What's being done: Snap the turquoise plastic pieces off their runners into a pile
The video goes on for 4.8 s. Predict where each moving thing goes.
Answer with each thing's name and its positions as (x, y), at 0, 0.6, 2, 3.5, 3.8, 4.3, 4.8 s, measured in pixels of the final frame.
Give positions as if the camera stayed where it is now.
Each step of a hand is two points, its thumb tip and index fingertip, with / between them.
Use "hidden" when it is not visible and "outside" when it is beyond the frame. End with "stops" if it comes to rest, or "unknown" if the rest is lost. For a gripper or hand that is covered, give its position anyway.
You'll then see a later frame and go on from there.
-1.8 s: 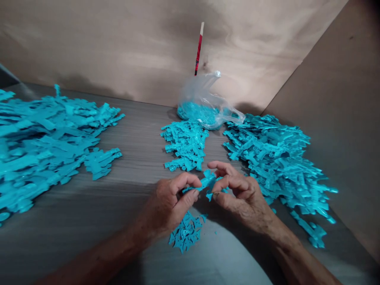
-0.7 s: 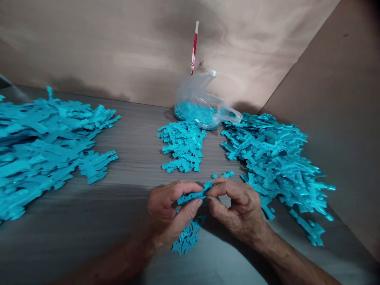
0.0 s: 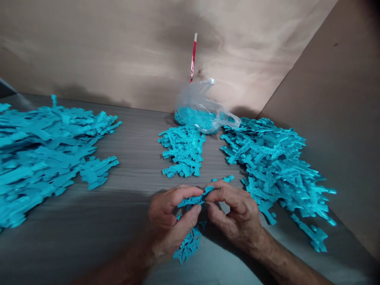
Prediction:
turquoise plastic cross piece: (196, 199) (196, 199) (192, 192) (193, 197) (182, 173) stops
left hand: (194, 205)/(202, 194) (193, 205)/(202, 197) (194, 199)/(197, 187) (193, 201)/(197, 194) (179, 179)/(183, 169) (186, 209)/(188, 212) (186, 212)/(187, 210)
right hand: (211, 202)/(208, 210) (210, 204)/(209, 213) (205, 201)/(203, 198) (202, 204)/(199, 204) (224, 182)/(220, 175) (237, 188)/(222, 178) (238, 188)/(225, 183)

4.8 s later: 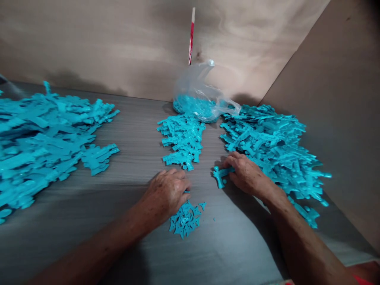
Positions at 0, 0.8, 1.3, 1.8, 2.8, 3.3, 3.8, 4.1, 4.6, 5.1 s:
turquoise plastic cross piece: (222, 173) (201, 191) (200, 195) (200, 192) (196, 182) (191, 183) (193, 183) (193, 185) (196, 188) (193, 185)
left hand: (186, 195)/(187, 194) (186, 187)/(189, 190) (199, 189)/(199, 180) (193, 184)/(198, 178) (194, 193)/(197, 189) (191, 190)/(194, 182) (195, 190)/(197, 184) (194, 190)/(197, 187) (197, 195)/(201, 187) (191, 188)/(199, 175)
right hand: (236, 173)/(223, 169) (221, 184)/(215, 186) (206, 192)/(204, 196) (207, 188)/(210, 194) (213, 182)/(209, 185) (206, 187)/(202, 189) (206, 189)/(199, 189) (204, 189)/(201, 192) (206, 189)/(201, 184) (207, 186)/(202, 189)

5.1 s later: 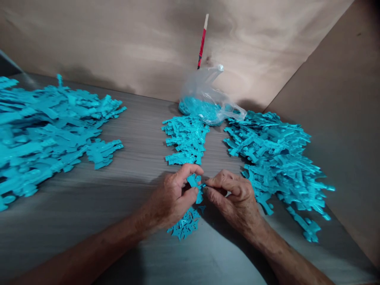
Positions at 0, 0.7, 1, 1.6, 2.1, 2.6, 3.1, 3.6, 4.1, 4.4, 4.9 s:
turquoise plastic cross piece: (196, 186) (198, 183) (197, 183) (197, 175) (199, 176) (204, 180) (202, 184) (205, 184) stops
left hand: (192, 190)/(201, 177) (195, 187)/(196, 170) (196, 179)/(190, 170) (198, 182)/(198, 160) (190, 178)/(195, 179) (200, 188)/(207, 189) (200, 187)/(202, 192) (201, 187)/(205, 181) (201, 188)/(205, 184) (199, 187)/(206, 184) (201, 191)/(206, 188)
right hand: (209, 188)/(203, 191) (204, 189)/(206, 192) (202, 189)/(205, 195) (207, 185)/(209, 191) (208, 189)/(209, 193) (213, 195)/(211, 201) (209, 191)/(208, 190) (215, 185)/(215, 193) (211, 189)/(211, 195) (210, 189)/(209, 193) (208, 192)/(209, 197)

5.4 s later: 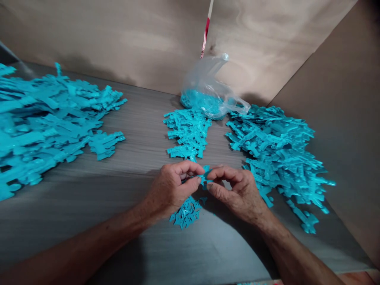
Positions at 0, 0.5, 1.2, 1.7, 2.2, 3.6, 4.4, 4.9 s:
right hand: (208, 186)/(207, 183) (209, 184)/(211, 187) (210, 183)/(210, 185) (218, 175)/(218, 177) (207, 181)/(207, 182) (211, 184)/(211, 186) (210, 177)/(222, 170) (202, 185)/(212, 168)

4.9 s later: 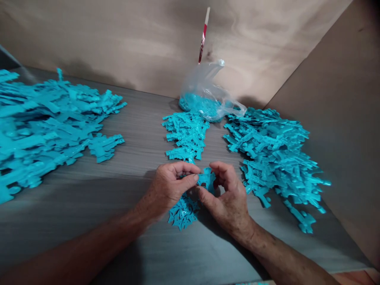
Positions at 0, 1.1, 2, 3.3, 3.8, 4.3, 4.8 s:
turquoise plastic cross piece: (202, 177) (201, 175) (200, 175) (196, 152) (181, 154) hidden hidden
small bunch of untrimmed turquoise pieces: hidden (253, 186) (253, 186) (253, 186) (253, 186) (254, 177) (239, 174)
left hand: (200, 177)/(200, 174) (199, 177)/(200, 172) (196, 182)/(201, 171) (182, 159)/(181, 153) (190, 194)/(190, 192) (204, 234)/(212, 198) (198, 235)/(210, 192)
right hand: (200, 186)/(210, 169) (208, 181)/(211, 171) (205, 185)/(210, 167) (208, 155)/(209, 145) (236, 162)/(234, 157) (256, 173)/(261, 161) (236, 181)/(237, 168)

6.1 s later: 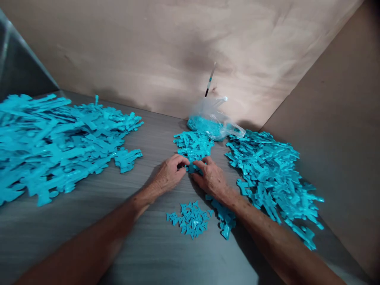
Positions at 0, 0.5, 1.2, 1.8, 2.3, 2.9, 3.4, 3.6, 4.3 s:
small bunch of untrimmed turquoise pieces: (224, 214) (224, 214) (224, 206) (225, 210) (229, 215) stops
pile of trimmed turquoise crosses: (194, 148) (191, 139) (193, 144) stops
left hand: (183, 168)/(190, 166) (183, 170)/(190, 162) (200, 198)/(201, 198) (194, 201)/(193, 205) (193, 201)/(195, 207) (186, 204)/(190, 206) (186, 201)/(186, 207) (183, 202)/(185, 209) (203, 183)/(206, 179)
right hand: (195, 174)/(194, 164) (194, 160)/(190, 153) (220, 215)/(213, 200) (220, 213)/(211, 199) (212, 183)/(207, 180) (214, 183)/(210, 179) (214, 183)/(210, 180) (213, 184)/(208, 180) (209, 185)/(206, 188)

